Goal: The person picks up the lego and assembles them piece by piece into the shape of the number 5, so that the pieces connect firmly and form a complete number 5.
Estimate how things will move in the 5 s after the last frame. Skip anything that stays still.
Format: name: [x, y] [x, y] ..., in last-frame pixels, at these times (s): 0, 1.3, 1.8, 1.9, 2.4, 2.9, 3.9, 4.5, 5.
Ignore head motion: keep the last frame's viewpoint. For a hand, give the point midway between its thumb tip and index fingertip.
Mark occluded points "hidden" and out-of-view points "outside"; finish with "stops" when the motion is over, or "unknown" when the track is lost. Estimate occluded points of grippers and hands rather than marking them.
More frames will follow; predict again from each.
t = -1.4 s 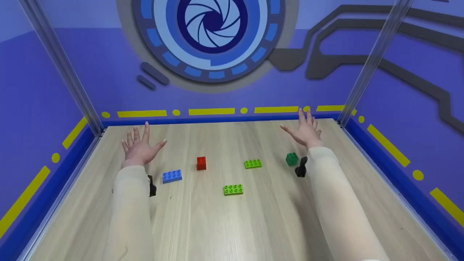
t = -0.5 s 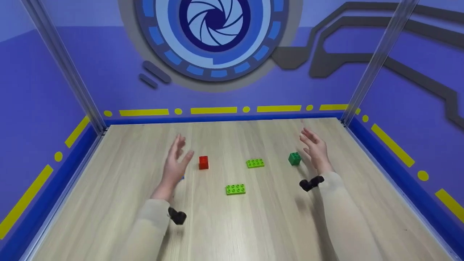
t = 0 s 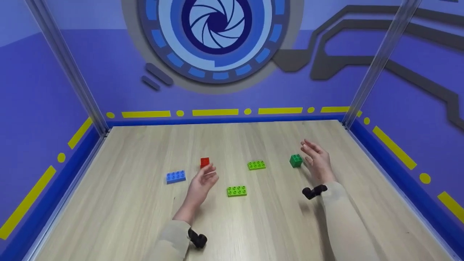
dark green square lego brick: [296, 160] [296, 160] [296, 160] [296, 161] [294, 161] [288, 159] [263, 165] [249, 178] [243, 185]
left hand: [217, 172] [234, 192] stops
right hand: [307, 145] [301, 159] [300, 161] [300, 161] [299, 161] [293, 160] [267, 167] [253, 179] [247, 186]

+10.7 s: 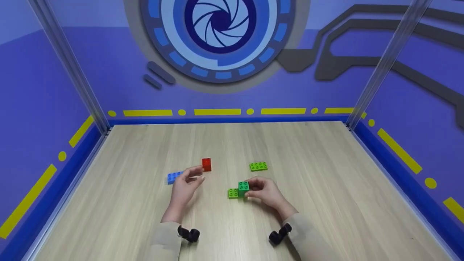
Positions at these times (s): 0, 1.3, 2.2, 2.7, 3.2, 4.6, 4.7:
blue rectangular lego plate: [174, 177] [174, 177] [181, 174] [186, 169] [203, 170] [233, 179] [234, 180]
left hand: [206, 174] [176, 177] [180, 177] [186, 174] [202, 173] [231, 181] [232, 181]

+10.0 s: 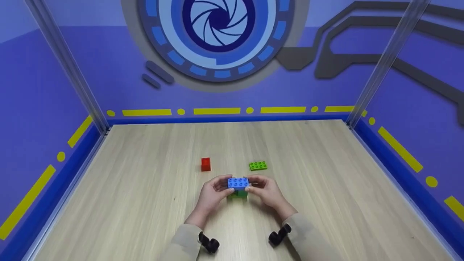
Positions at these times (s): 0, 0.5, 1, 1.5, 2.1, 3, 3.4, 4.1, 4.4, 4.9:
left hand: [235, 184] [232, 182] [226, 178] [213, 171] [204, 163] [207, 164] [208, 165] [208, 168] [210, 169] [215, 167]

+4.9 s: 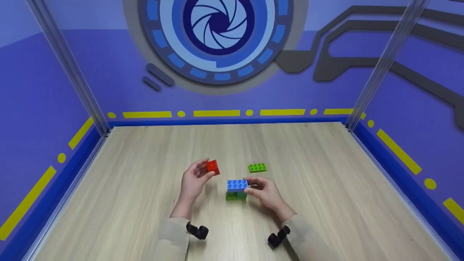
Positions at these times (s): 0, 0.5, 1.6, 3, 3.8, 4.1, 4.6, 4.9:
red square lego brick: [212, 167] [221, 170] [232, 178] stops
left hand: [214, 168] [224, 172] [235, 179] stops

